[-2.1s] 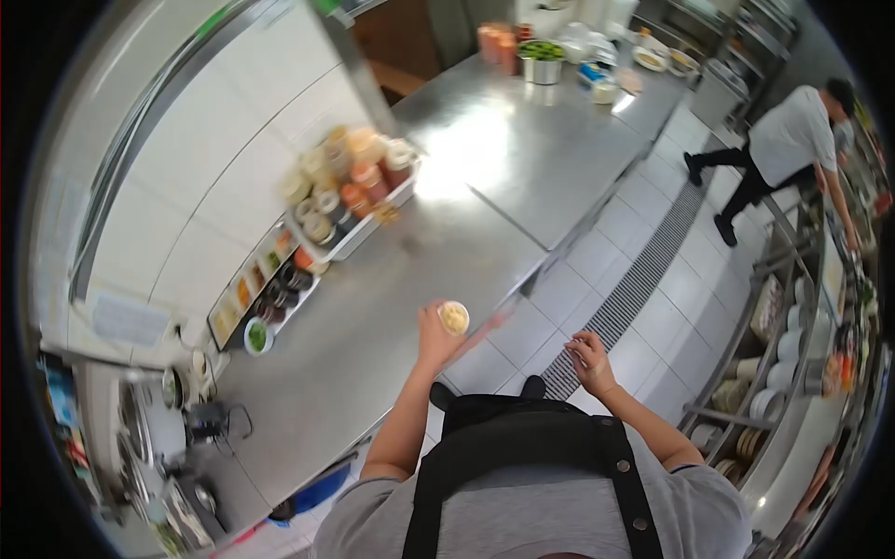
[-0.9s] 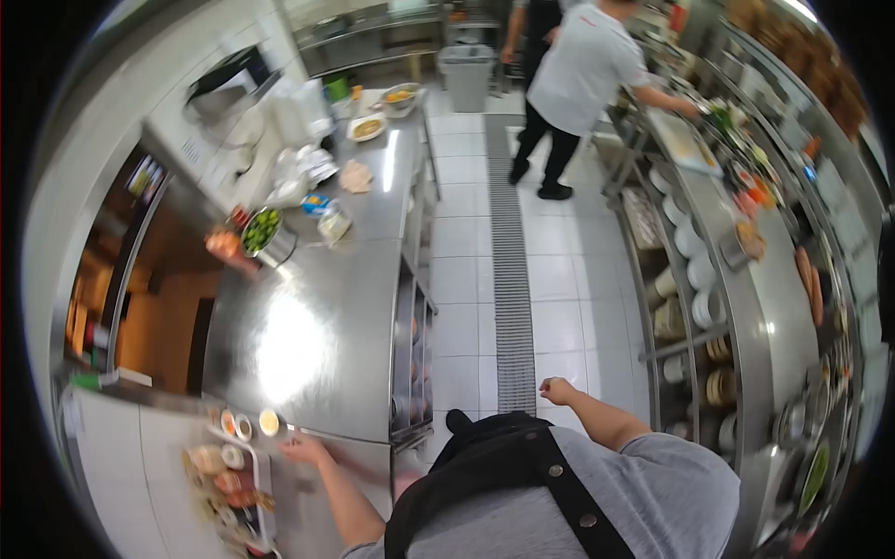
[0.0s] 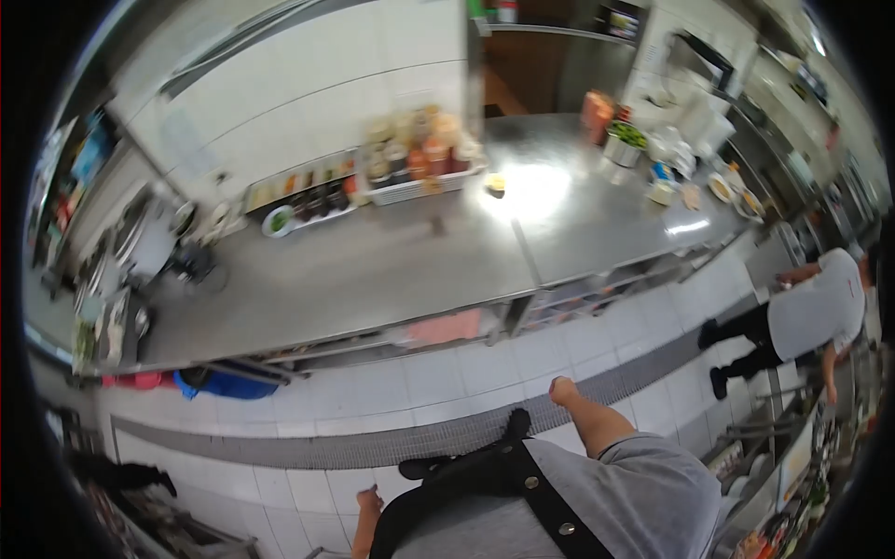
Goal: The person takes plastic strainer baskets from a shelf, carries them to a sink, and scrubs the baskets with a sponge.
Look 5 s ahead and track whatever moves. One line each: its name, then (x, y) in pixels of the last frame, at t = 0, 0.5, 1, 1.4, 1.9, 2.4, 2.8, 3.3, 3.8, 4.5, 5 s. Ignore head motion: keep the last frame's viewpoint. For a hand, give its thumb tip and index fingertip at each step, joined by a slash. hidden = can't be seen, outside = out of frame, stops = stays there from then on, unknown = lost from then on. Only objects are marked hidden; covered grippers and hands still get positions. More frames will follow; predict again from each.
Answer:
left hand: (379, 485)/(370, 483) (347, 543)/(343, 547) (279, 534)/(286, 539) (274, 515)/(278, 518) (160, 481)/(164, 485) (145, 468)/(148, 470) (136, 469)/(139, 473) (91, 411)/(93, 412) (105, 452)/(107, 454) (95, 466)/(96, 466) (102, 477)/(103, 476)
right hand: (554, 393)/(554, 393) (352, 435)/(357, 433) (259, 408)/(263, 400) (187, 402)/(185, 402) (170, 394)/(171, 393) (128, 396)/(130, 396) (122, 400)/(124, 398) (93, 395)/(99, 396) (88, 397)/(89, 395) (90, 416)/(91, 415) (88, 461)/(88, 461)

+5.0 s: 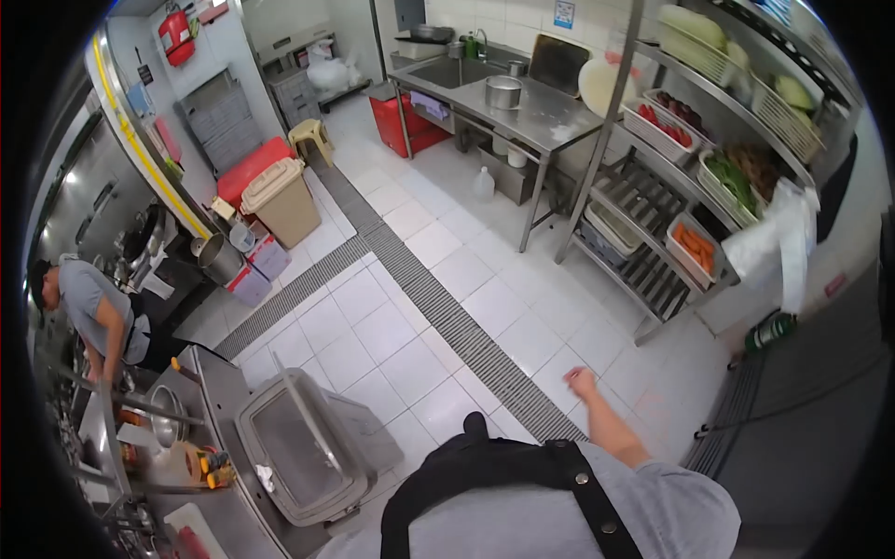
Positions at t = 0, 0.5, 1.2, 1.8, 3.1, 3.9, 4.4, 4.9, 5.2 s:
small white strainer basket: (615, 226) (615, 226) (615, 226) (615, 226) (615, 226) (615, 226) (615, 226) (630, 240) (615, 275)
large cream strainer basket: (613, 231) (613, 231) (613, 231) (613, 231) (613, 231) (613, 231) (613, 231) (623, 243) (609, 274)
gray plastic tub: (607, 242) (607, 242) (607, 242) (607, 242) (607, 242) (607, 242) (608, 225) (617, 251) (606, 280)
left hand: (399, 499)/(397, 503) (392, 250)/(389, 250) (348, 234)/(345, 238) (383, 130)/(379, 130) (479, 156)/(481, 158) (573, 182)/(574, 185) (492, 179)/(492, 177) (537, 212)/(537, 209) (604, 238)/(605, 231)
right hand: (569, 376)/(568, 378) (557, 346)/(559, 353) (472, 163)/(473, 165) (476, 175)/(478, 176) (437, 222)/(434, 230) (520, 259)/(515, 268) (601, 234)/(592, 246) (617, 270)/(614, 290) (613, 305)/(613, 323)

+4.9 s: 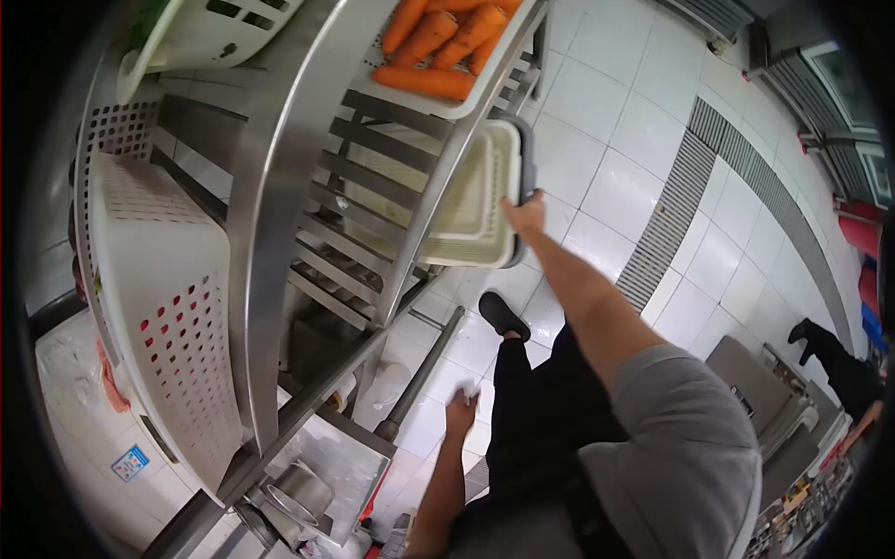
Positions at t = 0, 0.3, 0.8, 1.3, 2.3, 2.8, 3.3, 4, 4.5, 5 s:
small white strainer basket: (417, 182) (524, 205) (544, 272) (496, 493) outside outside (292, 536) (277, 540) (272, 524) (262, 553)
large cream strainer basket: (427, 193) (523, 217) (545, 280) (514, 465) outside (344, 546) (292, 504) (282, 498) stops
gray plastic tub: (441, 196) (528, 213) (544, 279) (492, 492) outside (350, 550) (303, 505) (292, 493) stops
steel pot of soapy water: (299, 495) (299, 495) (299, 495) (299, 495) (299, 495) (299, 495) (299, 495) (277, 493) (268, 501) (268, 501)
blue-green soapy sponge: (300, 491) (300, 491) (300, 491) (300, 491) (300, 491) (300, 491) (300, 491) (300, 491) (283, 420) (230, 510)
left hand: (479, 395)/(467, 390) (447, 244)/(424, 241) (470, 318)/(457, 320) (464, 505)/(462, 499) outside outside (321, 553)/(333, 545) (313, 554)/(314, 551) (288, 528)/(287, 520) (282, 555)/(278, 547)
right hand: (503, 201)/(538, 192) (592, 203)/(613, 191) (623, 235)/(640, 225) (632, 339)/(644, 302) outside/(342, 546) (295, 524)/(287, 508) (243, 475)/(238, 461) (285, 488)/(275, 481) (289, 417)/(280, 398) (230, 493)/(230, 484)

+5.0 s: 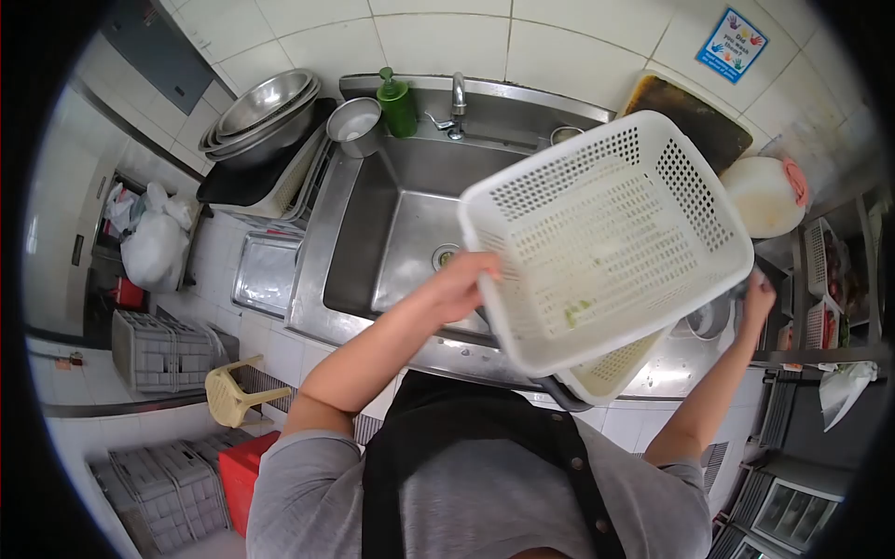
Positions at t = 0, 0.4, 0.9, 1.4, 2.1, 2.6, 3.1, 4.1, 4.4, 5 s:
small white strainer basket: (606, 245) (367, 224) (338, 192) (349, 189) (372, 199) (379, 202) (364, 199) (340, 185) (352, 200) (372, 187)
blue-green soapy sponge: (755, 277) (443, 187) (376, 220) (415, 217) (340, 210) (339, 191) (335, 216) (388, 232) (381, 252) (371, 272)
left hand: (501, 274)/(521, 259) (296, 240)/(326, 227) (309, 213)/(304, 182) (322, 224)/(308, 180) (312, 225)/(329, 213) (321, 222)/(340, 212) (311, 224)/(323, 209) (302, 210)/(303, 187) (305, 192)/(315, 183) (356, 228)/(336, 194)
right hand: (748, 273)/(748, 275) (489, 196)/(489, 171) (378, 228)/(374, 215) (406, 227)/(405, 217) (357, 207)/(353, 198) (351, 205)/(346, 193) (343, 225)/(341, 215) (379, 240)/(382, 231) (382, 262)/(378, 250) (370, 285)/(367, 262)

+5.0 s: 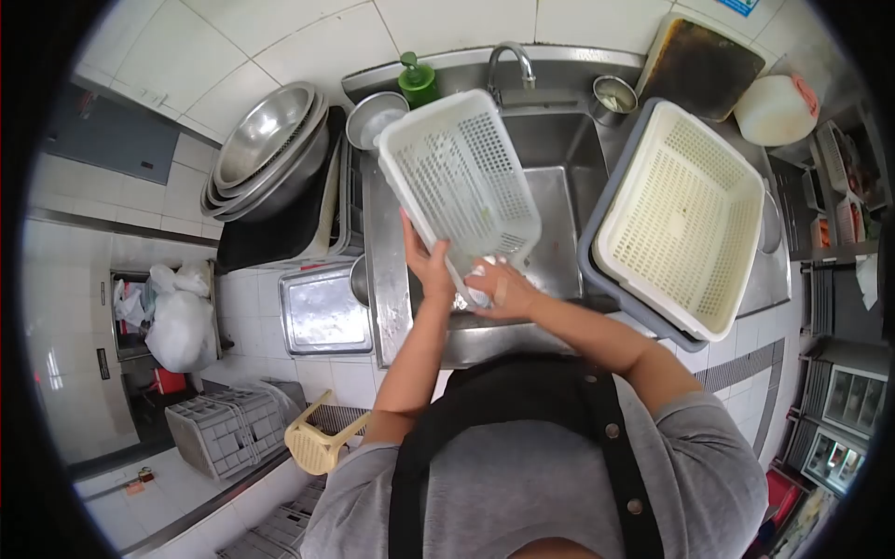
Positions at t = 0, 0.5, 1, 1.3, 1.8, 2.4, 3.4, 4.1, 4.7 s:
small white strainer basket: (460, 191) (465, 186) (467, 190) (480, 177) (454, 196) (436, 220) (448, 237) (463, 232) (508, 236)
blue-green soapy sponge: (481, 284) (471, 281) (497, 252) (479, 279) (505, 201) (486, 260) (502, 173) (448, 265) (657, 220)
left hand: (449, 242)/(407, 210) (418, 225)/(390, 193) (408, 208)/(403, 186) (397, 212)/(382, 189) (409, 257)/(397, 228) (367, 248)/(373, 234) (364, 243)/(387, 248) (378, 244)/(399, 244) (494, 282)/(502, 267)
right hand: (480, 297)/(472, 274) (477, 291)/(465, 272) (496, 275)/(487, 260) (486, 294)/(475, 274) (486, 221)/(491, 207) (487, 282)/(483, 261) (477, 190)/(480, 174) (442, 270)/(446, 257) (655, 213)/(660, 210)

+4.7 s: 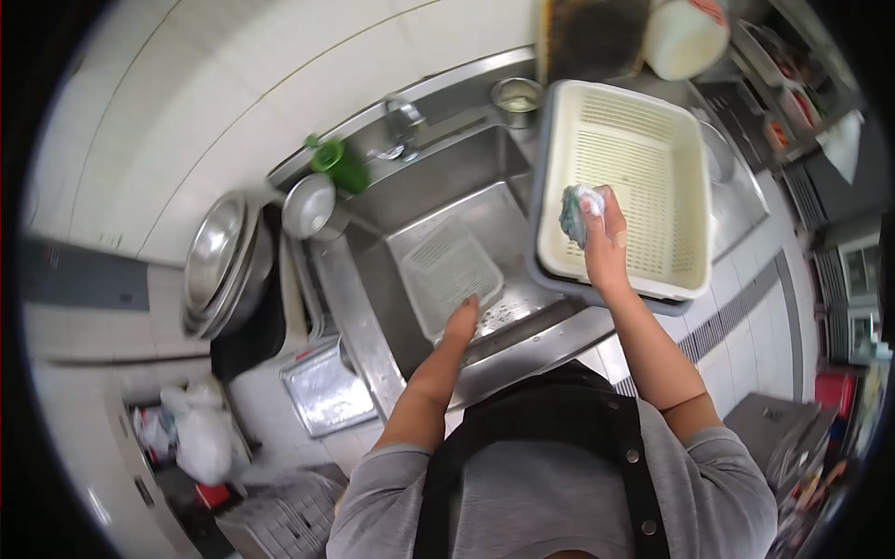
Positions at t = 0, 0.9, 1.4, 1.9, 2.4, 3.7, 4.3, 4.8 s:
small white strainer basket: (452, 278) (690, 197) (690, 197) hidden hidden hidden hidden hidden
large cream strainer basket: (626, 189) (623, 190) (617, 163) (549, 240) (416, 309) (421, 323) (429, 322) (429, 323)
blue-green soapy sponge: (579, 212) (700, 151) (703, 155) (580, 154) (418, 314) (400, 354) (375, 332) (409, 255)
left hand: (468, 317)/(471, 300) (564, 194)/(554, 183) (559, 179)/(562, 157) (449, 294)/(455, 256) (371, 389)/(361, 369) (393, 403)/(378, 390) (392, 394)/(374, 390) (389, 394)/(369, 389)
right hand: (574, 207)/(580, 201) (697, 162)/(706, 136) (703, 154)/(705, 145) (600, 162)/(580, 139) (417, 346)/(412, 343) (396, 346)/(393, 341) (379, 336)/(376, 332) (403, 265)/(404, 263)

